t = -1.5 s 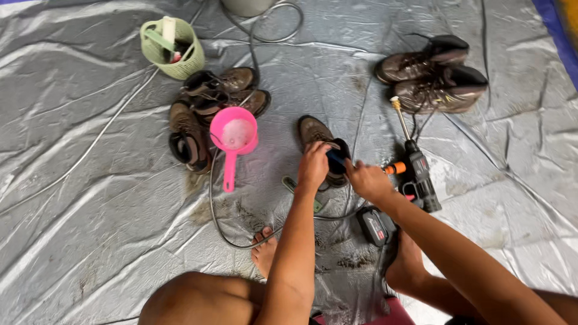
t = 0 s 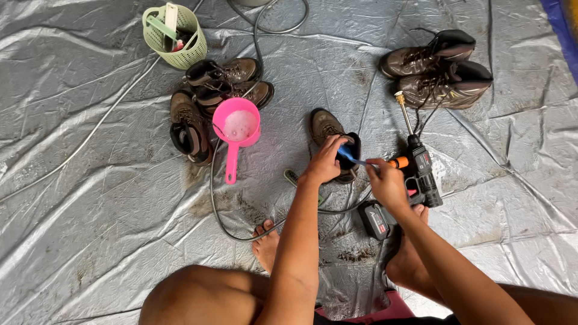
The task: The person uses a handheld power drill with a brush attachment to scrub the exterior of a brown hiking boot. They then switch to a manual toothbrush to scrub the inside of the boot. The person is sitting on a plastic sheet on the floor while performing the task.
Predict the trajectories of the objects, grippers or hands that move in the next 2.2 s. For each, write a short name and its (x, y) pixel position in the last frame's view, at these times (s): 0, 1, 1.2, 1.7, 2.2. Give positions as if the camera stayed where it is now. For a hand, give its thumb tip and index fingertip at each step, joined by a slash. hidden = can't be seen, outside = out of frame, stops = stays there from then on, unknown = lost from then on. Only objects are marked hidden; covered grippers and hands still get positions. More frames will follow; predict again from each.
brown hiking boot: (334, 144) (339, 148) (340, 148) (327, 150) (321, 149)
blue scrubbing brush: (352, 158) (360, 165) (360, 162) (342, 165) (334, 164)
left hand: (338, 164)/(348, 140) (343, 148)/(351, 147) (340, 150)/(348, 149) (326, 138)/(331, 135) (337, 181)/(328, 149)
right hand: (368, 169)/(366, 163) (381, 170)/(379, 166) (378, 166)/(374, 161) (346, 168)/(344, 163) (337, 172)/(335, 168)

